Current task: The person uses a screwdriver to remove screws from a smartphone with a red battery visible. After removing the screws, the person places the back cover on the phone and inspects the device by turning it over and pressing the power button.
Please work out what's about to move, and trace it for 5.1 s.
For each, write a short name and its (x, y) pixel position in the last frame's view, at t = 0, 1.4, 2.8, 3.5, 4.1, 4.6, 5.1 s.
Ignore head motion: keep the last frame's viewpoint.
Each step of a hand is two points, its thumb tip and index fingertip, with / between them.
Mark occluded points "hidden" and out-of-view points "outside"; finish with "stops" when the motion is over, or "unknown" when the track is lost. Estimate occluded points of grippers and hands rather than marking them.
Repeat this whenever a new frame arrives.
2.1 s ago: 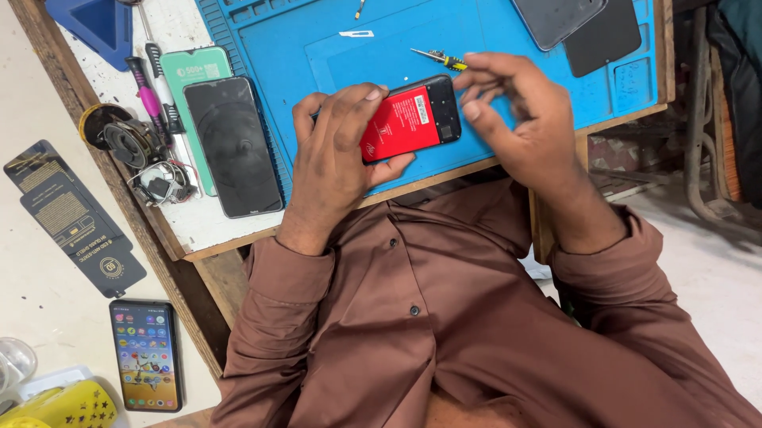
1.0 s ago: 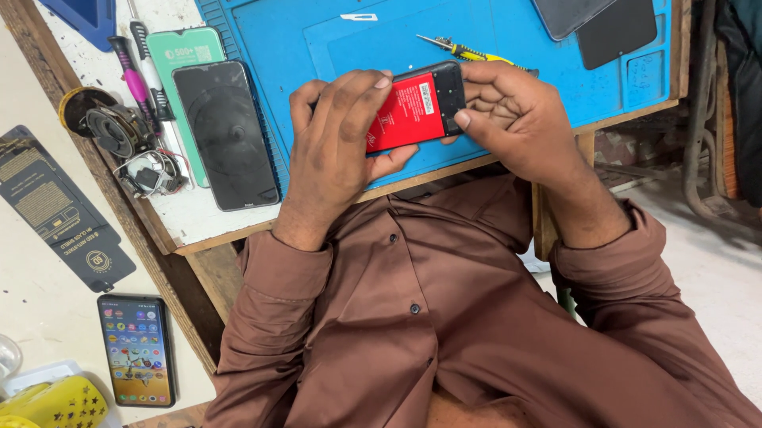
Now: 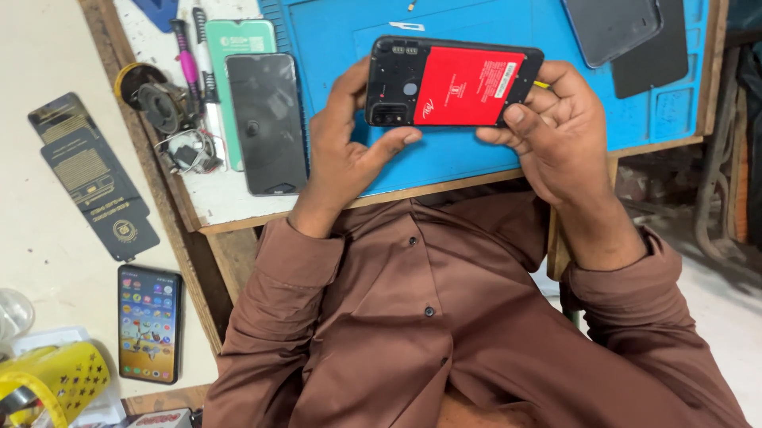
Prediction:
opened smartphone with red battery: (454, 84) (437, 106) (417, 118) (419, 125) (424, 123) stops
yellow and black screwdriver: (539, 83) (539, 83) (539, 83) (539, 83) (535, 64) (521, 81) (484, 116)
left hand: (421, 133)/(374, 62) (426, 124)/(392, 56) (402, 164)/(380, 79) (411, 171)/(386, 98) (408, 167)/(381, 95) (410, 166)/(382, 96) (442, 144)/(426, 104)
right hand: (513, 104)/(515, 69) (479, 153)/(481, 118) (455, 163)/(459, 83) (490, 123)/(511, 72) (527, 77)/(540, 68) (518, 87)/(528, 89) (482, 127)/(485, 125)

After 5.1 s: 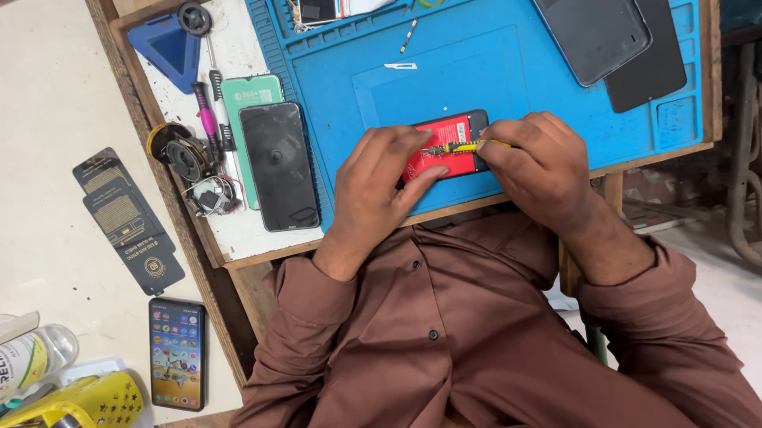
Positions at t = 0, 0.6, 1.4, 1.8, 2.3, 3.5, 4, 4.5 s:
yellow and black screwdriver: (472, 146) (461, 154) (462, 150) (461, 149) (455, 147) (432, 148) (438, 151) (460, 152)
left hand: (445, 168)/(425, 132) (446, 164)/(430, 151) (442, 150)/(432, 139) (438, 144)/(432, 136) (441, 144)/(432, 130) (389, 142)/(384, 129) (408, 145)/(400, 140) (443, 150)/(437, 134)
right hand: (485, 148)/(486, 147) (478, 155)/(480, 153) (483, 140)/(481, 135) (462, 145)/(469, 127) (463, 140)/(469, 128) (429, 149)/(430, 140) (451, 153)/(446, 141) (475, 136)/(479, 129)

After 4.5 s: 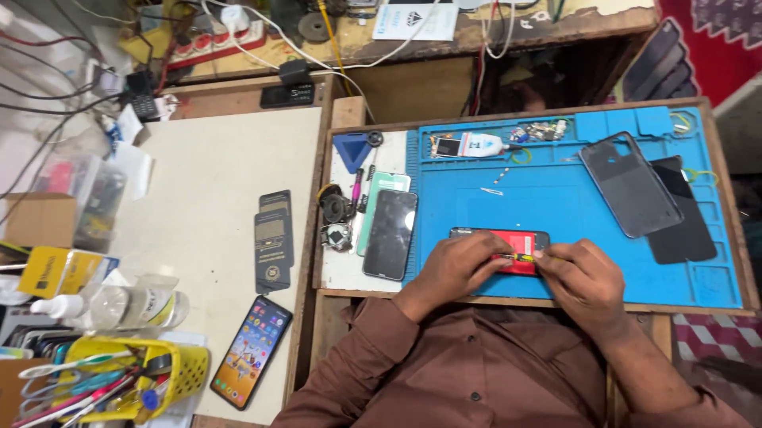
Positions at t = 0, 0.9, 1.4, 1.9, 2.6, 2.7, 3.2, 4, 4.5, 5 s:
yellow and black screwdriver: (524, 258) (525, 261) (526, 257) (525, 260) (525, 261) (525, 260) (523, 259) (524, 259) (510, 258) (487, 254)
left hand: (508, 265)/(506, 251) (505, 266)/(501, 254) (507, 265)/(503, 250) (506, 264)/(501, 251) (506, 263)/(503, 251) (506, 263)/(502, 249) (502, 262)/(499, 249) (503, 260)/(498, 250) (488, 259)/(487, 249) (464, 253)/(466, 238)
right hand: (537, 264)/(541, 255) (534, 266)/(534, 261) (535, 265)/(537, 256) (533, 263)/(537, 259) (530, 264)/(535, 258) (529, 264)/(534, 257) (525, 264)/(533, 258) (523, 265)/(534, 258) (510, 268)/(520, 258) (493, 266)/(501, 254)

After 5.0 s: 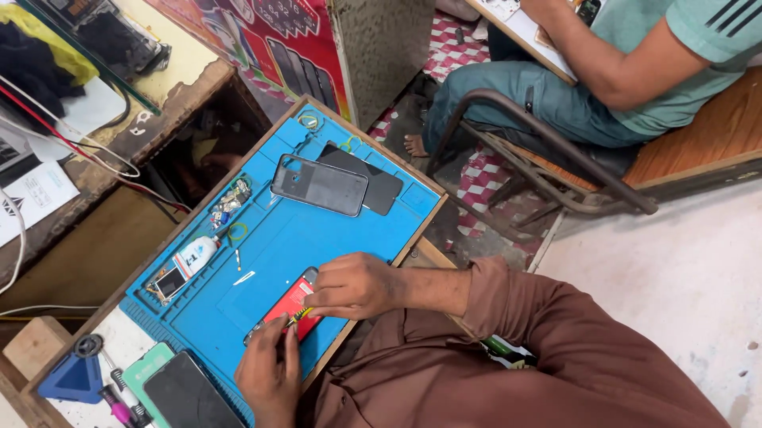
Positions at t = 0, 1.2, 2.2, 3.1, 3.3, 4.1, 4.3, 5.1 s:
yellow and black screwdriver: (305, 311) (327, 289) stops
left hand: (293, 326)/(281, 316) (317, 306)/(307, 300) (318, 304)/(305, 298) (318, 305)/(305, 298) (316, 306)/(305, 298) (318, 304)/(304, 297) (318, 302)/(300, 296) (313, 300)/(298, 299)
right hand: (316, 318)/(308, 305) (335, 292)/(330, 282) stops

